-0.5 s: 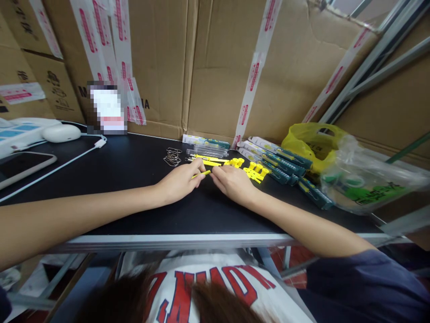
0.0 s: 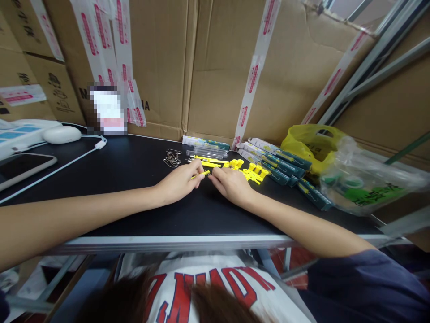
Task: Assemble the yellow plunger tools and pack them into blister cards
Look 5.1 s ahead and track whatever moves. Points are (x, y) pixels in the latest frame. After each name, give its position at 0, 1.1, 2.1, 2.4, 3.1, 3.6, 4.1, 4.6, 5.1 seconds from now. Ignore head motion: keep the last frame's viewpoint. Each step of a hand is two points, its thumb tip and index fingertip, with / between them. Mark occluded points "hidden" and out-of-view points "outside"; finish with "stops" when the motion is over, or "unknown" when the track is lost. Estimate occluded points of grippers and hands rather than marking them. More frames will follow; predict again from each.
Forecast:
yellow plunger rod with spring: (201, 175) (207, 181) (199, 163) (196, 154) (196, 158) (198, 163) (200, 166) stops
small metal hook: hidden hidden hidden hidden (203, 179) (205, 185) stops
left hand: (204, 176)/(201, 178) (209, 185)/(206, 185) (210, 168)/(207, 165) (207, 160)/(206, 157) (203, 159)/(204, 150) (204, 167)/(204, 153) stops
right hand: (210, 177)/(215, 179) (207, 189)/(217, 184) (207, 175)/(216, 184) (207, 176)/(215, 183) (206, 181)/(205, 188) (220, 163)/(221, 170) (242, 168)/(241, 169) (257, 180)/(250, 176) (252, 171)/(247, 164)

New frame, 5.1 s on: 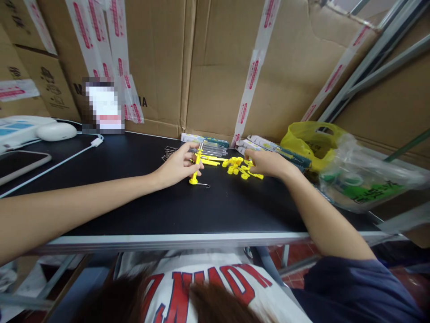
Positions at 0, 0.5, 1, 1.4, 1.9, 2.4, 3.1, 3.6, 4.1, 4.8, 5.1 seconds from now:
yellow plunger rod with spring: (198, 164) (192, 167) (172, 142) (193, 162) (192, 172) stops
small metal hook: (205, 186) (194, 189) (176, 172) hidden hidden hidden hidden hidden hidden hidden hidden
short yellow plastic stem: (249, 164) (224, 162) (222, 162) (222, 161) (218, 166) (219, 168) (217, 175) stops
left hand: (203, 167)/(200, 151) (201, 160)/(197, 152) (181, 131)/(181, 131) (201, 162)/(202, 166) (205, 170)/(206, 166) (205, 170)/(205, 169) (204, 170)/(203, 167) (205, 171)/(202, 169) (204, 171)/(198, 173) stops
right hand: (251, 168)/(246, 161) (225, 168)/(221, 157) (222, 168)/(220, 159) (220, 165)/(219, 156) (217, 165)/(217, 161) (219, 169)/(220, 165) (213, 178)/(215, 176) (215, 176)/(218, 177) (214, 169)/(214, 167) (212, 170)/(215, 168) (211, 172)/(215, 170)

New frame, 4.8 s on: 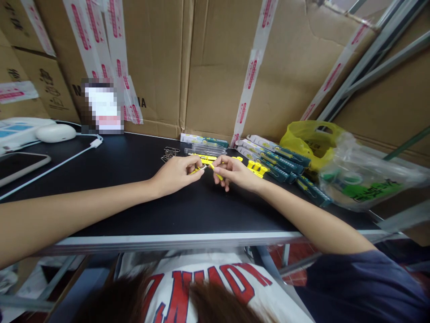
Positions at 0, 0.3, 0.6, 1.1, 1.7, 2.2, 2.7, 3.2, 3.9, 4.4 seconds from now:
yellow plunger rod with spring: (192, 172) (192, 173) (192, 175) (191, 175) (187, 187) (188, 183) (187, 177) (190, 176) stops
short yellow plastic stem: (216, 171) (216, 173) (214, 177) (212, 174) (213, 171) (217, 162) (214, 161) (206, 147) stops
left hand: (203, 171)/(198, 173) (202, 172)/(198, 174) (202, 175)/(199, 176) (205, 173)/(201, 176) (210, 178)/(205, 183) (209, 172)/(208, 178) (207, 165)/(213, 167) (204, 161)/(207, 155) (204, 162)/(206, 155) (204, 161)/(204, 157)
right hand: (212, 170)/(214, 168) (211, 172)/(214, 170) (209, 174)/(212, 174) (208, 174)/(212, 171) (213, 172)/(219, 174) (223, 163)/(221, 163) (223, 161)/(222, 161) (227, 161)/(226, 162) (212, 155)/(208, 152) (212, 157)/(205, 151)

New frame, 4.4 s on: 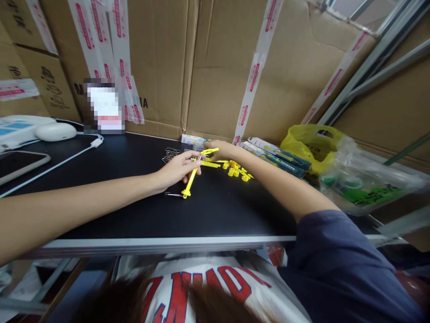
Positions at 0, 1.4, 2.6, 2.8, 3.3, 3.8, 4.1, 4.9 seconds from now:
yellow plunger rod with spring: (192, 178) (192, 176) (194, 186) (193, 185) (190, 181) (214, 160) stops
small metal hook: (173, 195) (173, 195) (168, 203) (167, 202) (163, 198) (190, 183) (194, 181) hidden
short yellow plastic stem: (210, 151) (208, 152) (220, 155) (220, 154) (221, 151) (236, 138) (238, 137) (240, 133)
clear plastic tube: hidden (211, 135) (225, 148) (224, 148) (224, 146) (238, 134) (240, 133) (243, 130)
left hand: (205, 163)/(205, 159) (204, 161)/(204, 158) (211, 175)/(209, 158) (211, 175)/(207, 156) (210, 170)/(203, 159) (209, 170)/(204, 170) (205, 175)/(204, 165) (206, 171)/(204, 176)
right hand: (213, 159)/(206, 153) (222, 150)/(221, 143) (215, 159)/(217, 154) (212, 162)/(210, 158) (209, 161)/(210, 157) (223, 144)/(228, 145) (226, 142)/(229, 143) (228, 140)/(231, 141)

